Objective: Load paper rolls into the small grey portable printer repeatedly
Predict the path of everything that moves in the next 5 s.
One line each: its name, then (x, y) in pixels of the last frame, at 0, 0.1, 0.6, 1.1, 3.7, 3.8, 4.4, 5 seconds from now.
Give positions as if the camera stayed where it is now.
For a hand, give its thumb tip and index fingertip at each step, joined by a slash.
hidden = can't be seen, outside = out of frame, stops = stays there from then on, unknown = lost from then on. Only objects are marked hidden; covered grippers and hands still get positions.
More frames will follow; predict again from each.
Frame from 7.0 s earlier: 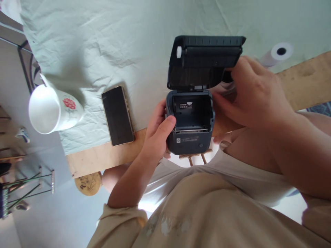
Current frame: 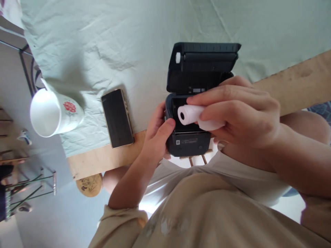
small grey portable printer: (188, 125) (189, 125) (189, 125) (187, 125) (184, 124) stops
left hand: (174, 113)/(174, 103) (174, 114)/(175, 102) (173, 115)/(177, 103) (182, 127)/(175, 102) unknown
right hand: (195, 121)/(203, 119) (196, 117)/(201, 116) (205, 127)/(201, 124) (197, 161)/(194, 141) (196, 128)/(189, 110) (195, 129)/(187, 109) (194, 134)/(188, 112) (193, 136)/(186, 108)

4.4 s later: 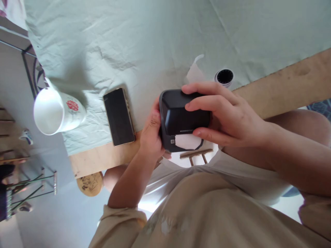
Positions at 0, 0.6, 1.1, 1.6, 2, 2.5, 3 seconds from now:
left hand: (154, 105)/(167, 101) (157, 106)/(167, 99) (156, 107)/(167, 99) (158, 106)/(167, 101) (155, 107)/(163, 107) (158, 106)/(167, 100) (158, 107)/(166, 104)
right hand: (194, 131)/(188, 108) (193, 133)/(186, 105) (193, 132)/(187, 103) stops

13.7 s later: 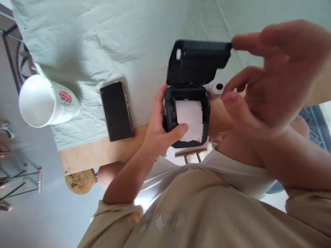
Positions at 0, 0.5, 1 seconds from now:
left hand: (192, 123)/(167, 86) (191, 119)/(174, 94) (174, 110)/(172, 95)
right hand: (222, 98)/(245, 38) (196, 120)/(194, 116) (197, 117)/(192, 111)

